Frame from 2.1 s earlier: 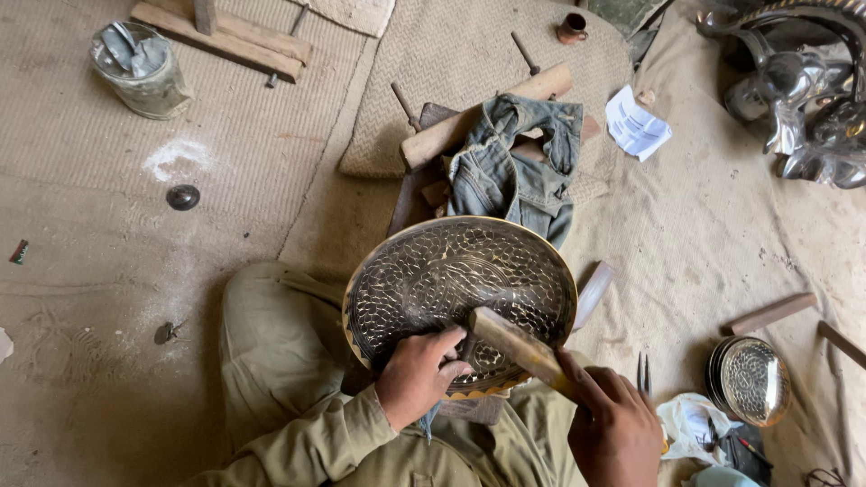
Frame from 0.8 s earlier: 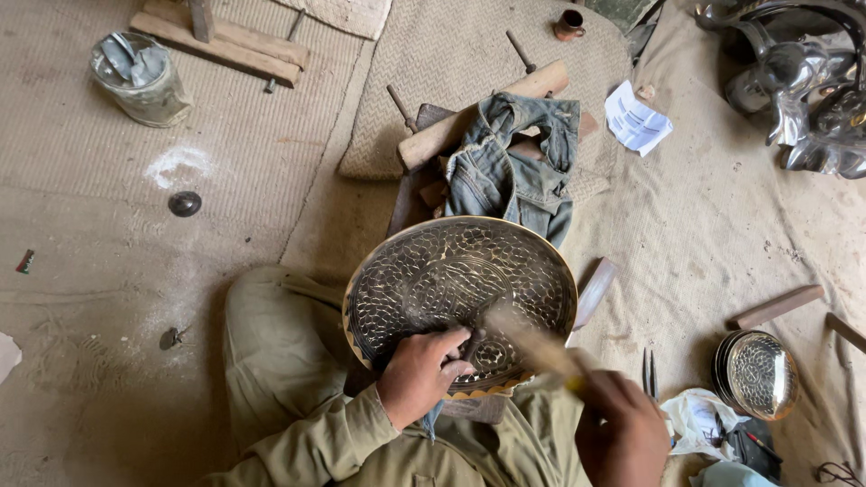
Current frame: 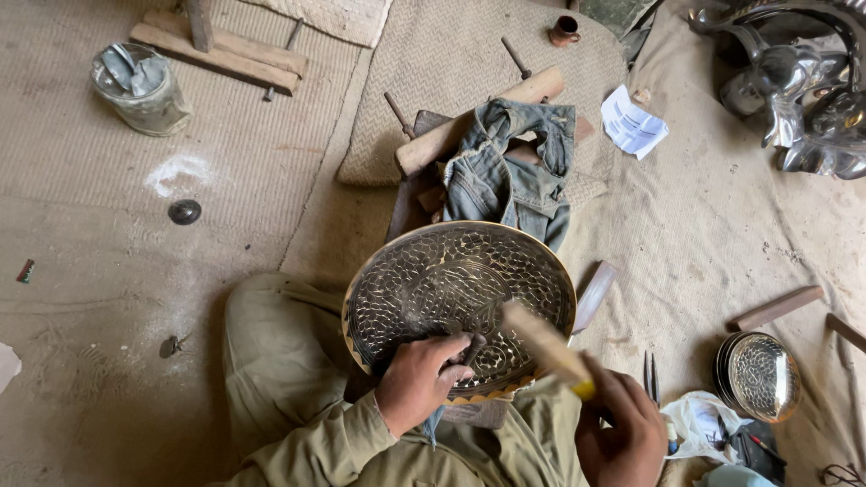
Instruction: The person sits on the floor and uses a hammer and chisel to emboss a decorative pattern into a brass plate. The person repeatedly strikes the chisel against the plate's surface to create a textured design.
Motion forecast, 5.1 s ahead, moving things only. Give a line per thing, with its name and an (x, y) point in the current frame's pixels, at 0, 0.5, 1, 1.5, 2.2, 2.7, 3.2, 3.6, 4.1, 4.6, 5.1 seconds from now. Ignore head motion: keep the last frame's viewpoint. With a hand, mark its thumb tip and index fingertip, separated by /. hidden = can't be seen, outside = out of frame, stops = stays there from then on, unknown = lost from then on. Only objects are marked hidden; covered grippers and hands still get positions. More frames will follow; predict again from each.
wooden mallet stick with yellow band: (555, 354) (572, 341) (537, 362) (644, 475) (537, 347) (521, 353) (536, 345) (543, 341) (524, 357) (562, 347) (595, 421)
small metal chisel: (472, 349) (474, 346) (470, 349) (440, 339) (455, 342) (457, 342) (459, 343) (459, 341) (457, 340) (461, 345) (429, 334)
left hand: (471, 370)/(468, 339) (471, 373)/(469, 342) (471, 372)/(471, 340) (449, 358)/(443, 335) (461, 370)/(452, 328) (460, 368)/(453, 326) (458, 369)/(454, 330) (458, 367)/(455, 328) (458, 368)/(455, 330) (458, 369)/(454, 330) (444, 353)/(437, 333)
right hand: (590, 396)/(588, 347) (593, 400)/(577, 354) (592, 403)/(579, 358) (555, 426)/(584, 414) (564, 402)/(564, 348) (572, 392)/(547, 350) (578, 396)/(565, 344) (577, 393)/(572, 345) (573, 393)/(555, 355) (588, 406)/(594, 355) (568, 432)/(588, 402)

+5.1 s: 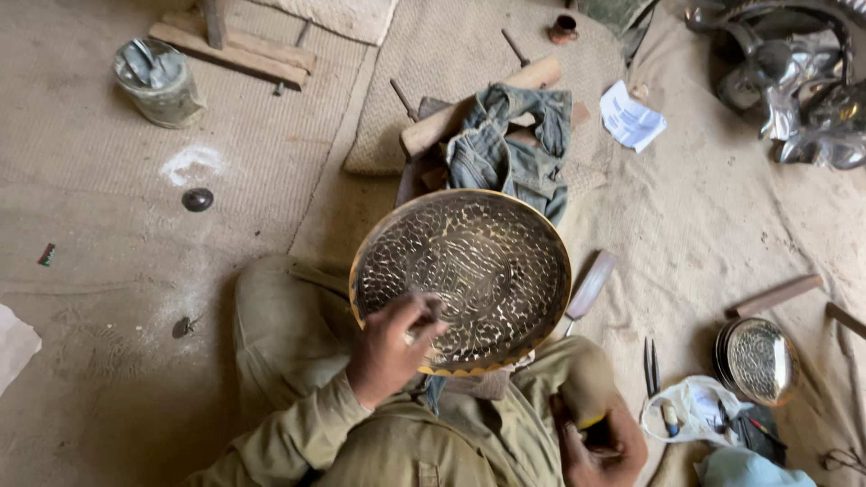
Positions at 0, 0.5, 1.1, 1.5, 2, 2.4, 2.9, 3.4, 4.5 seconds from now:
wooden mallet stick with yellow band: (589, 395) (567, 333) (584, 326) (571, 324) (559, 334) (521, 327) (515, 310) (517, 301) (534, 301)
small metal chisel: (430, 313) (360, 281) (350, 273) (352, 273) (436, 315) (433, 321) (437, 322) (439, 318) (447, 316)
left hand: (444, 330)/(438, 313) (361, 293)/(351, 269) (353, 289)/(355, 266) (355, 280)/(355, 260) (446, 341)/(435, 317) (453, 342)/(439, 305) (452, 341)/(440, 302) stops
right hand: (563, 407)/(582, 376) (521, 360)/(535, 349) (542, 347)/(549, 340) (531, 339)/(539, 340) (538, 375)/(565, 339) (552, 373)/(554, 318) (553, 354)/(543, 303) (559, 352)/(549, 299) (569, 349)/(569, 299)

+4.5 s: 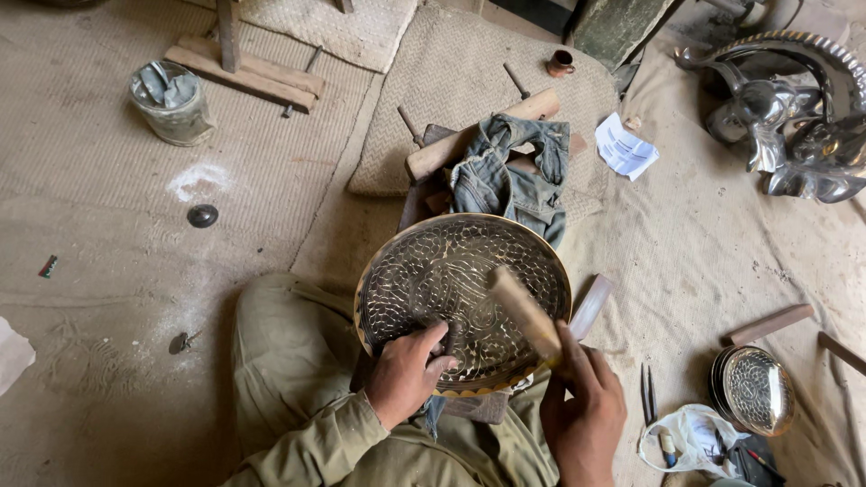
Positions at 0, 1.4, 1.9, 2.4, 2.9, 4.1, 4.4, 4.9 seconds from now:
wooden mallet stick with yellow band: (533, 322) (510, 353) (519, 360) (560, 452) (536, 344) (500, 352) (508, 343) (510, 345)
right hand: (567, 370)/(567, 321) (559, 398)/(535, 343) (557, 399)/(548, 350) (503, 416)/(523, 406) (536, 386)/(556, 347) (557, 399)/(529, 346) (564, 391)/(546, 342) (564, 391)/(544, 337)

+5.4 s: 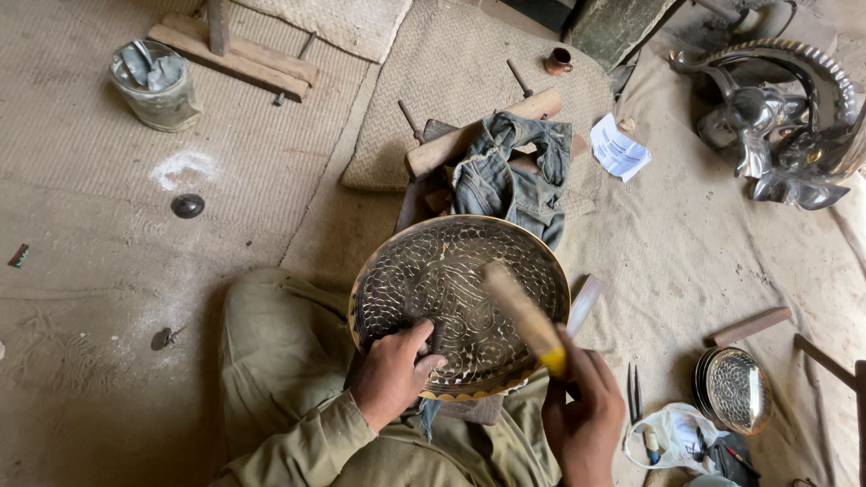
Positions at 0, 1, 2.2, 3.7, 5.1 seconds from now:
wooden mallet stick with yellow band: (530, 325) (517, 326) (500, 318) (503, 356) (500, 371)
small metal chisel: (432, 340) (432, 339) hidden (435, 350) (427, 359)
right hand: (562, 377)/(567, 326) (559, 381)/(553, 331) (544, 410)/(545, 349) (565, 396)/(553, 347) (563, 415)/(551, 369)

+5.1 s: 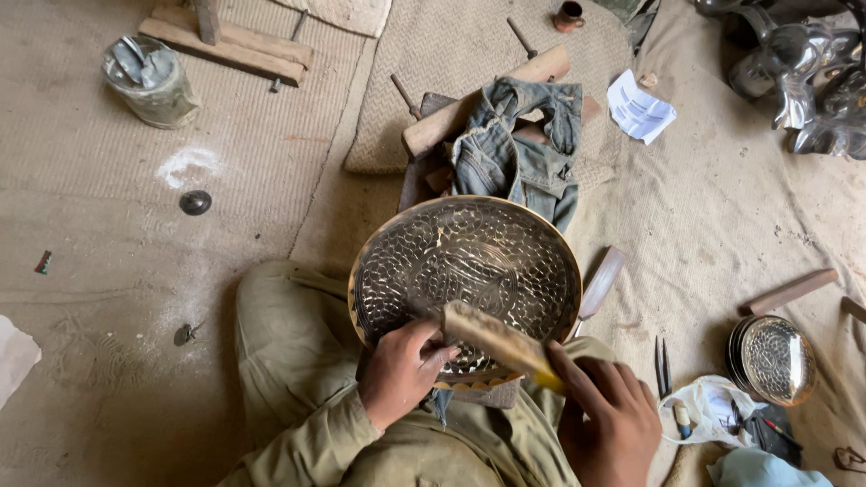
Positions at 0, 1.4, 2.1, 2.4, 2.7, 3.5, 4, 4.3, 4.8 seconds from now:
wooden mallet stick with yellow band: (511, 348) (514, 340) (524, 339) (543, 324) (535, 330) (637, 320) (559, 315) (531, 321) (512, 340)
left hand: (456, 352)/(446, 328) (451, 355)/(445, 314) (451, 354)/(447, 316) (451, 353)/(447, 315) (450, 354)/(448, 315) (449, 352)/(438, 309) stops
right hand: (578, 391)/(562, 345) (572, 374)/(561, 328) (576, 381)/(562, 336) (577, 382)/(567, 338) (579, 378)/(576, 332) (570, 362)/(599, 325) (577, 372)/(570, 323) (573, 366)/(570, 323) (569, 364)/(571, 324)

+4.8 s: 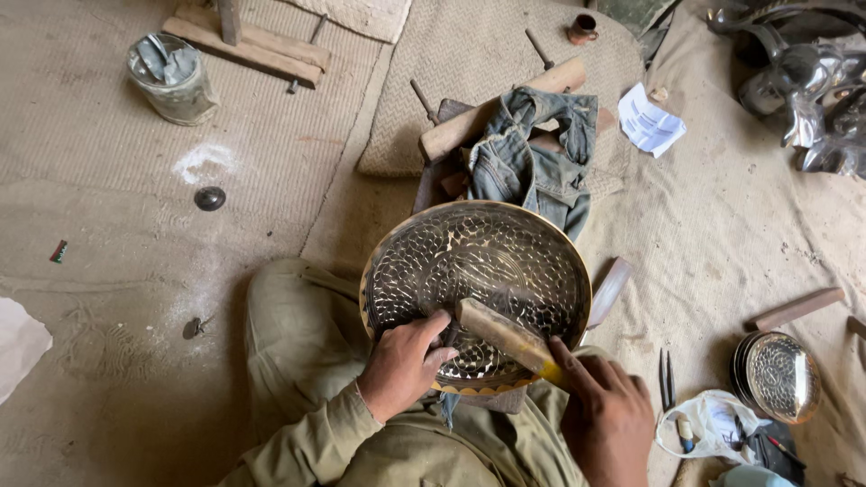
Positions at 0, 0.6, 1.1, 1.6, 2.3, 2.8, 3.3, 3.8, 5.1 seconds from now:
wooden mallet stick with yellow band: (520, 345) (530, 337) (525, 344) (585, 467) (509, 362) (507, 356) (518, 350) (504, 353) (520, 353)
left hand: (454, 354)/(449, 314) (453, 352)/(451, 316) (451, 349)/(451, 314) (463, 345)/(458, 326) (471, 348)/(468, 329) (469, 345)/(471, 324) (470, 345)/(471, 325) (469, 343)/(471, 321) (463, 342)/(469, 319)
right hand: (576, 370)/(578, 330) (575, 386)/(564, 336) (572, 391)/(561, 347) (510, 418)/(528, 404) (539, 432)/(556, 404) (534, 428)/(553, 406) (534, 423)/(555, 404) (531, 426)/(552, 408) (536, 428)/(559, 417)

